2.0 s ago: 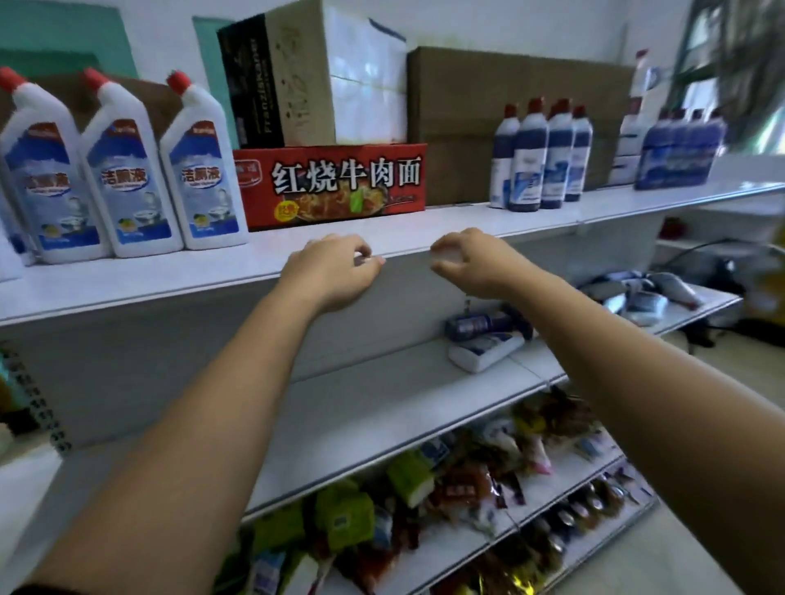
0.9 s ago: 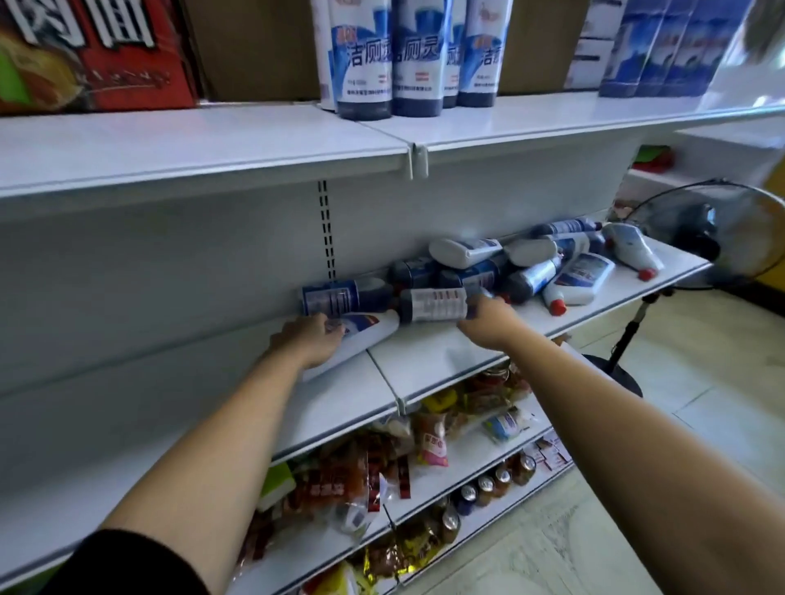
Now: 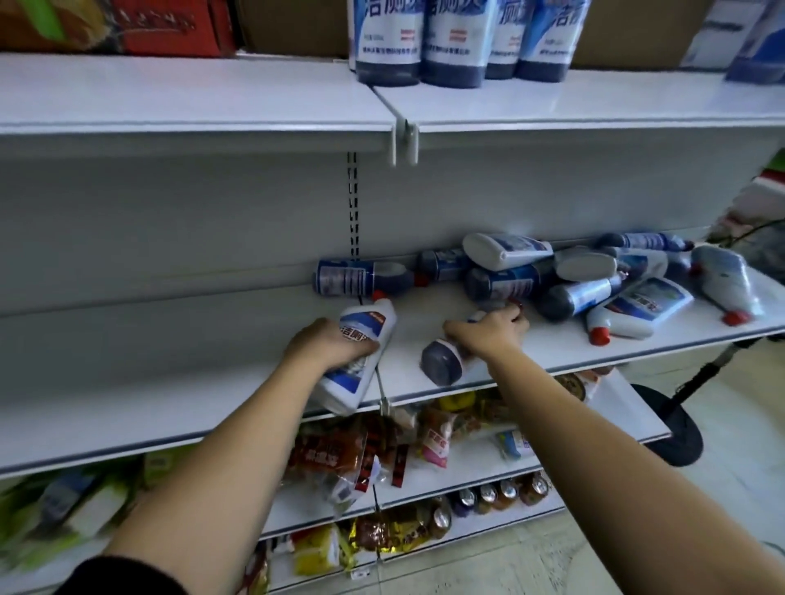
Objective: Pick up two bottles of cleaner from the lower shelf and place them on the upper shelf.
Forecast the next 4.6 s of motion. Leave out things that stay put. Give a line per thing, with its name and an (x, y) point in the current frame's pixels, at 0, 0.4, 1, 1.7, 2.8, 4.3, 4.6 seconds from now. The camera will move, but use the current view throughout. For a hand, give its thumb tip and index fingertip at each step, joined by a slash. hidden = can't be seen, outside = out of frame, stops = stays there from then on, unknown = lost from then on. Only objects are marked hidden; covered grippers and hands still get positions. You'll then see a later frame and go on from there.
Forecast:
white angled-neck cleaner bottle: (356, 353) (359, 350) (407, 359) (499, 392) outside outside outside
dark blue cleaner bottle with white label: (456, 352) (466, 348) (491, 354) (617, 341) outside outside outside
left hand: (383, 346)/(347, 344) (385, 347)/(341, 339) (426, 328)/(415, 342) (537, 314)/(509, 339) outside outside outside
right hand: (446, 324)/(512, 311) (448, 334)/(471, 342) (479, 350)/(473, 343) (632, 335)/(606, 301) outside (503, 86)/(511, 118) (322, 88)/(321, 103)

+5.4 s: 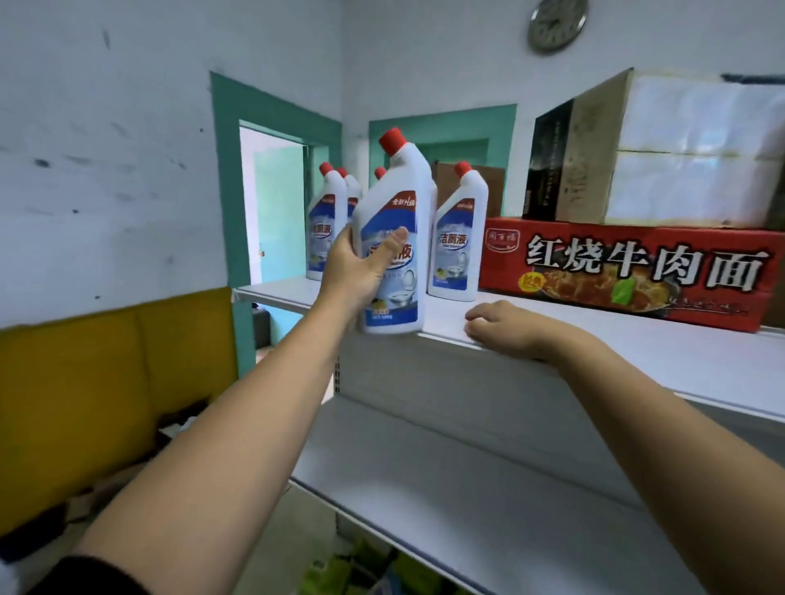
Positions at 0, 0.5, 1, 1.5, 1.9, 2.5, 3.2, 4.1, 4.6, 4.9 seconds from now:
white angled-neck cleaner bottle: (392, 239) (363, 232) (359, 230) (358, 228) (349, 227) (349, 227) hidden hidden hidden hidden
left hand: (404, 228)/(386, 226) (375, 231)/(361, 197) (366, 231)/(363, 192) (363, 230)/(361, 195) (372, 295)/(373, 293) (518, 347)/(519, 342) outside outside outside outside
right hand: (467, 325)/(464, 325) (410, 313)/(408, 309) (414, 315)/(408, 307) (418, 315)/(409, 307) (422, 313)/(428, 310) (573, 394)/(600, 363) unknown

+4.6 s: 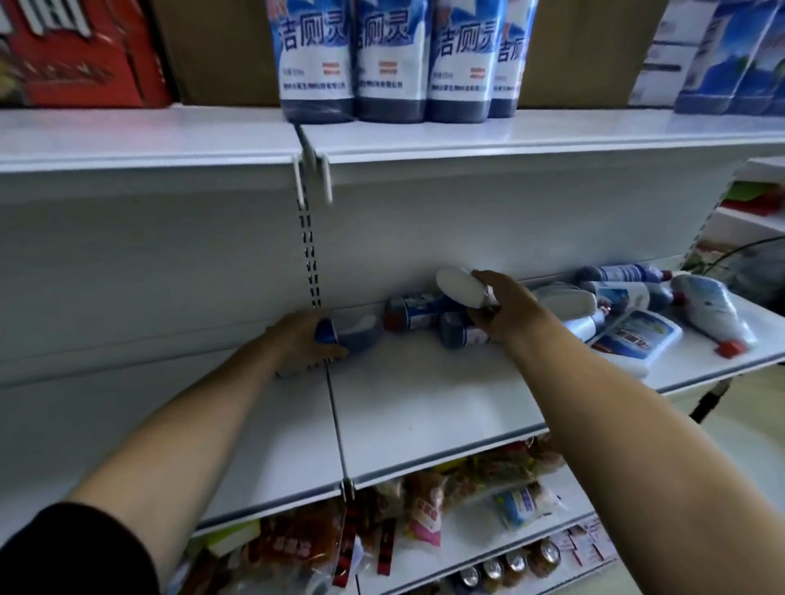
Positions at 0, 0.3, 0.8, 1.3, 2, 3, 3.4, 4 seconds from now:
violet-blue cleaner bottle with blue label: (334, 340) (355, 333) (433, 429) hidden hidden outside outside outside
white angled-neck cleaner bottle: (469, 288) (470, 295) (571, 373) hidden hidden outside outside outside
left hand: (349, 355)/(338, 338) (368, 320)/(365, 337) (412, 388)/(470, 434) unknown
right hand: (466, 270)/(473, 281) (464, 294)/(462, 292) (583, 456)/(567, 410) unknown

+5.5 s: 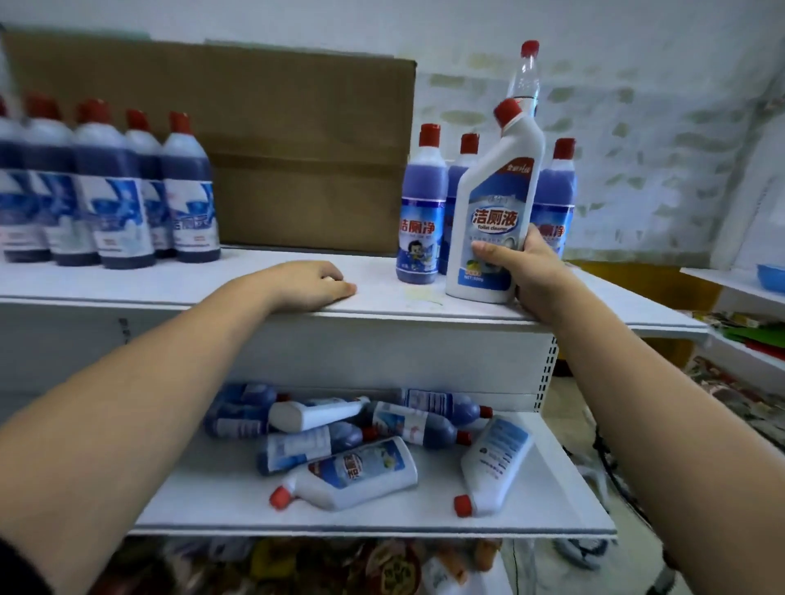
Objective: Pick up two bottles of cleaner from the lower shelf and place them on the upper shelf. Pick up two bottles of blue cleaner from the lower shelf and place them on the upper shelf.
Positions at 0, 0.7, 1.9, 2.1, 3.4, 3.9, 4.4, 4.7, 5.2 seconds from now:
white angled-neck cleaner bottle: (494, 209) (175, 181) outside outside outside outside hidden hidden hidden
left hand: (354, 283)/(344, 283) (29, 279)/(48, 284) outside outside outside outside outside outside (122, 435)/(142, 422)
right hand: (470, 248)/(487, 226) (128, 226)/(179, 203) outside outside outside outside outside outside (114, 494)/(157, 470)

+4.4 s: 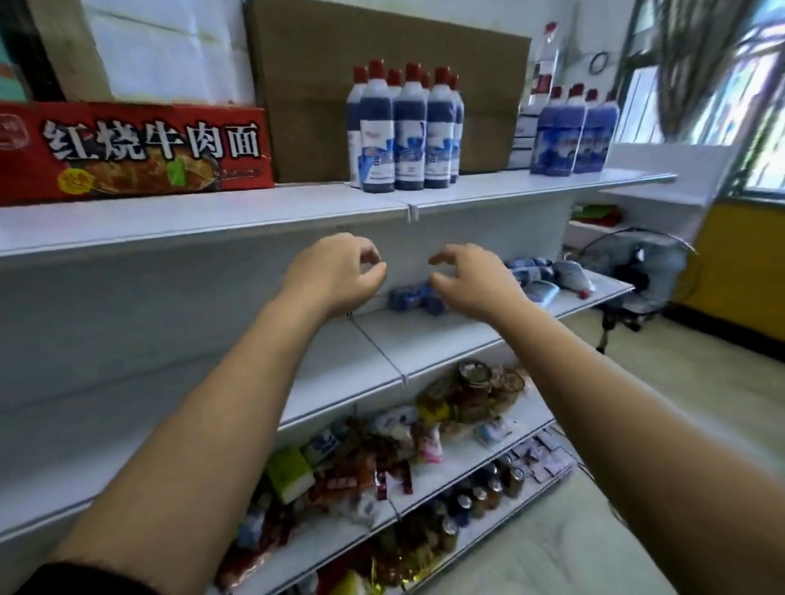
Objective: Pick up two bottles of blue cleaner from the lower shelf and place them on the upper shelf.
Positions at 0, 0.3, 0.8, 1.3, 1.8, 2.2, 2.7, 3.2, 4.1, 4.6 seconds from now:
violet-blue cleaner bottle with blue label: (408, 297) (408, 297) (408, 297) (417, 296) (411, 311) (414, 336) (478, 310) (578, 253) (615, 182) (629, 138)
violet-blue cleaner bottle with blue label: (434, 303) (434, 303) (434, 303) (442, 304) (441, 317) (450, 333) (503, 304) (600, 250) (651, 178) (649, 134)
left hand: (382, 265)/(379, 267) (458, 306)/(451, 313) (443, 304)/(434, 299) (417, 298)/(404, 284) (419, 308)/(393, 303) (434, 328)/(405, 329) (502, 294)/(490, 305) (618, 247)/(599, 247) (648, 180)/(625, 175) (669, 132)/(630, 128)
right hand: (429, 276)/(427, 264) (528, 319)/(520, 305) (490, 316)/(488, 306) (440, 304)/(440, 285) (439, 313)/(431, 322) (446, 319)/(461, 321) (519, 294)/(511, 293) (628, 250)/(623, 234) (661, 181)/(653, 176) (660, 137)/(657, 133)

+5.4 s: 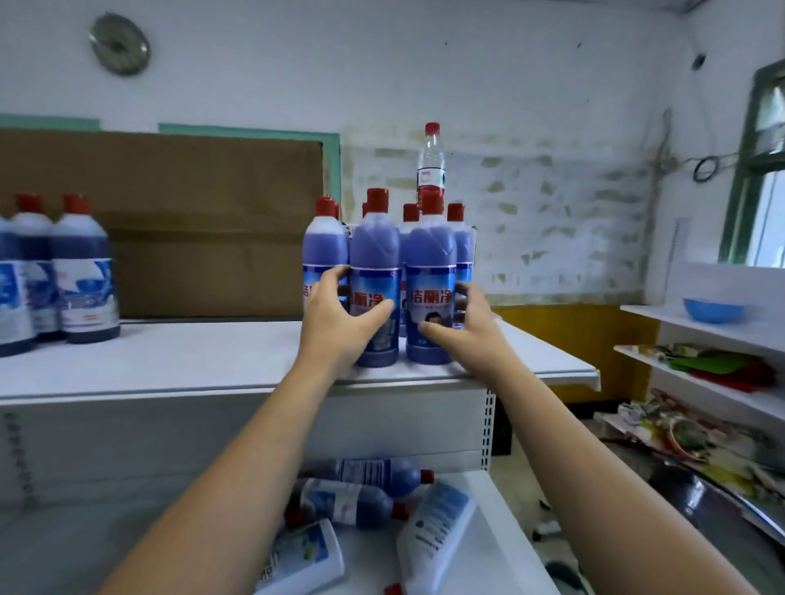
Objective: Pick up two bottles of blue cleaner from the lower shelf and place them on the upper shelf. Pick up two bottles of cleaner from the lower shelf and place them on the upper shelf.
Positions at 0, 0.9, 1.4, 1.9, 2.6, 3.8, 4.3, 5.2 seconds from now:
dark blue cleaner bottle with white label: (232, 540) (232, 540) (232, 540) (232, 540) (232, 540) (208, 546) (173, 542) outside
white angled-neck cleaner bottle: (298, 559) (298, 559) (298, 559) (298, 559) (298, 559) (292, 591) (290, 557) (69, 503)
left hand: (390, 298)/(353, 266) (389, 293)/(359, 274) (382, 318)/(363, 322) (277, 371)/(279, 372) (139, 537)/(159, 521) (220, 531)/(208, 535) (166, 518)/(174, 553) outside
right hand: (421, 327)/(446, 285) (410, 316)/(431, 287) (417, 324)/(436, 306) (364, 374)/(369, 362) (231, 578)/(260, 519) outside/(293, 551) (242, 543)/(281, 548) outside/(58, 487)

